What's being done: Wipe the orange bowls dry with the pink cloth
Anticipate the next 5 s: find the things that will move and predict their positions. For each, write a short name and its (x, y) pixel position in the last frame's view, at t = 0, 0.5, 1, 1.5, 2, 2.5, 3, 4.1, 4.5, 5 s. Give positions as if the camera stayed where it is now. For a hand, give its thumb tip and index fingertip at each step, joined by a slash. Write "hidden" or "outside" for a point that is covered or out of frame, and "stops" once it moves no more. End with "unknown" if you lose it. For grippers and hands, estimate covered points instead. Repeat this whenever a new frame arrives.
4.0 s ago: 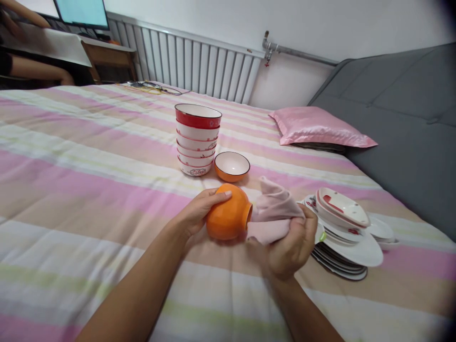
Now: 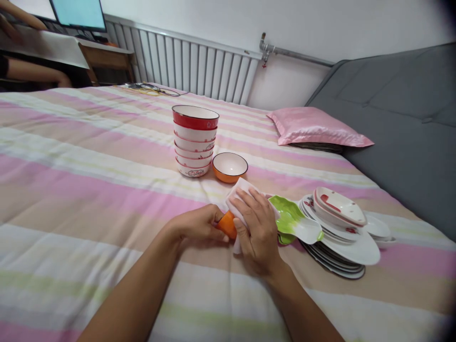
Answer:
orange bowl: (229, 226) (216, 238) (231, 234) (222, 234) (217, 240) (228, 234) (229, 233) (225, 237) (231, 234) (230, 233)
pink cloth: (239, 201) (226, 209) (252, 224) (237, 220) (223, 214) (248, 231) (251, 231) (238, 221) (253, 227) (252, 228)
left hand: (230, 242)/(228, 246) (228, 238)/(225, 238) (224, 258)/(233, 252) (228, 242)/(227, 242) (229, 244)/(227, 241) (228, 250)/(230, 246) (224, 253)/(229, 249) (228, 250)/(226, 246) (227, 255)/(231, 251) (225, 254)/(229, 250)
right hand: (238, 217)/(230, 199) (228, 233)/(217, 213) (250, 201)/(237, 196) (241, 220)/(229, 201) (229, 232)/(217, 213) (252, 205)/(239, 195) (253, 205)/(240, 194) (244, 219)/(228, 202) (255, 201)/(242, 193) (255, 205)/(241, 192)

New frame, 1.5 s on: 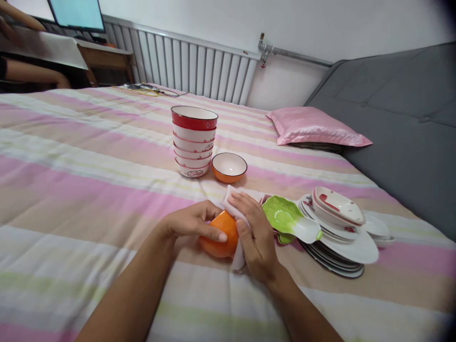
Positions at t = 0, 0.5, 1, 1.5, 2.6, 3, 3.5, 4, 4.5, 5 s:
orange bowl: (221, 235) (216, 240) (227, 234) (228, 233) (224, 237) (230, 234) (229, 234) (221, 240) (221, 240) (230, 234)
pink cloth: (236, 220) (222, 214) (247, 231) (250, 231) (237, 221) (252, 227) (251, 228) (226, 214) (228, 216) (253, 228)
left hand: (227, 242)/(226, 242) (228, 244)/(226, 241) (227, 250)/(229, 247) (224, 253)/(228, 249) (227, 250)/(226, 246) (226, 255)/(230, 251) (224, 254)/(228, 250) (224, 252)/(227, 247) (226, 250)/(227, 246) (225, 254)/(228, 252)
right hand: (240, 221)/(228, 201) (228, 232)/(216, 213) (251, 206)/(238, 195) (252, 205)/(239, 194) (243, 219)/(228, 202) (255, 201)/(241, 193) (254, 205)/(240, 193) (230, 242)/(218, 213) (237, 230)/(221, 212) (257, 202)/(241, 194)

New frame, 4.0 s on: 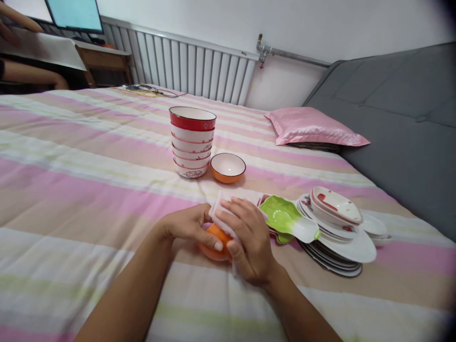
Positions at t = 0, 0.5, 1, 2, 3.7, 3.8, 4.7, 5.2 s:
orange bowl: (219, 240) (219, 241) (229, 234) (226, 231) (227, 232) (226, 232) (217, 239) (226, 234)
pink cloth: (224, 215) (226, 217) (251, 228) (251, 224) hidden hidden (224, 218) (246, 230)
left hand: (222, 252)/(225, 247) (224, 250)/(225, 246) (223, 255)/(226, 252) (212, 257)/(209, 253) (219, 253)/(217, 246) (219, 253)/(219, 247) (226, 247)/(225, 243) (225, 248)/(225, 246)
right hand: (228, 242)/(216, 214) (235, 230)/(219, 212) (255, 202)/(240, 194) (256, 203)/(242, 192) unknown

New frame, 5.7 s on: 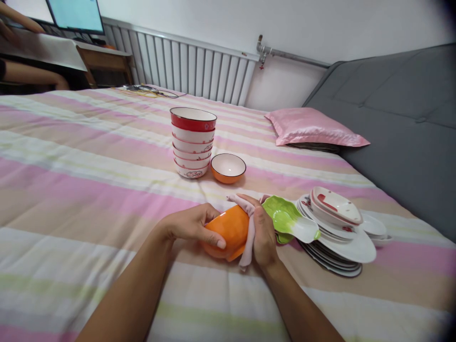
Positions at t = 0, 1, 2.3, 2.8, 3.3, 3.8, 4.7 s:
right hand: (258, 207)/(239, 196) (257, 208)/(240, 197) (256, 208)/(239, 197) (256, 208)/(239, 197) (256, 208)/(239, 197) (256, 209)/(239, 197) (245, 224)/(233, 201)

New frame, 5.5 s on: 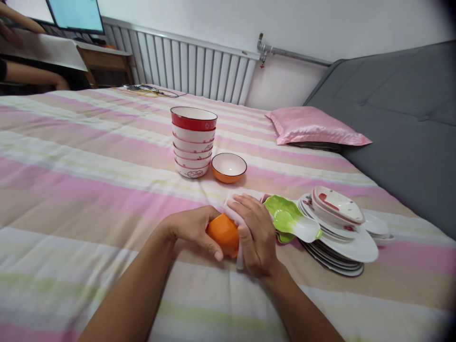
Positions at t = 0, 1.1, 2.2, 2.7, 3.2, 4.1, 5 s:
orange bowl: (224, 235) hidden (232, 228) (230, 229) (226, 229) (218, 229) (228, 225)
pink cloth: (237, 219) (224, 208) (253, 225) (250, 223) (220, 213) (227, 218) (252, 220)
left hand: (223, 264)/(232, 249) (226, 253)/(233, 240) (227, 261)/(233, 249) (226, 263)/(232, 252) (225, 254)/(237, 241) (229, 254)/(232, 248) (221, 256)/(227, 245)
right hand: (241, 227)/(228, 204) (212, 260)/(205, 222) (257, 201)/(242, 192) (254, 209)/(238, 195) (216, 249)/(205, 224) (221, 234)/(220, 207) (252, 198)/(238, 190)

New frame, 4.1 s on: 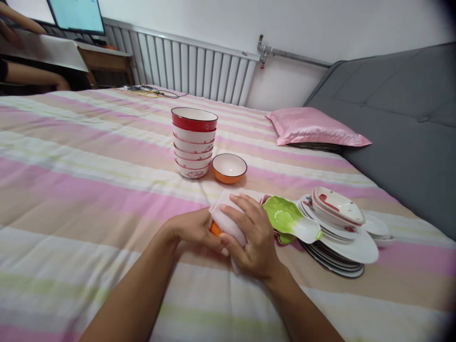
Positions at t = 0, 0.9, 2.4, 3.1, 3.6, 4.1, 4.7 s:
orange bowl: (219, 230) (229, 226) (232, 227) (221, 237) (232, 227) (230, 228) (218, 241)
pink cloth: (228, 219) (252, 221) (252, 221) (228, 217) (254, 223) (242, 220) (224, 215)
left hand: (229, 255)/(233, 249) (222, 257)/(228, 246) (224, 256)/(222, 252) (229, 246)/(229, 237) (220, 264)/(234, 248) (220, 251)/(219, 253) (230, 240)/(223, 236)
right hand: (221, 235)/(221, 208) (253, 199)/(239, 191) (255, 208)/(245, 192) (229, 230)/(221, 208) (255, 200)/(240, 191) unknown

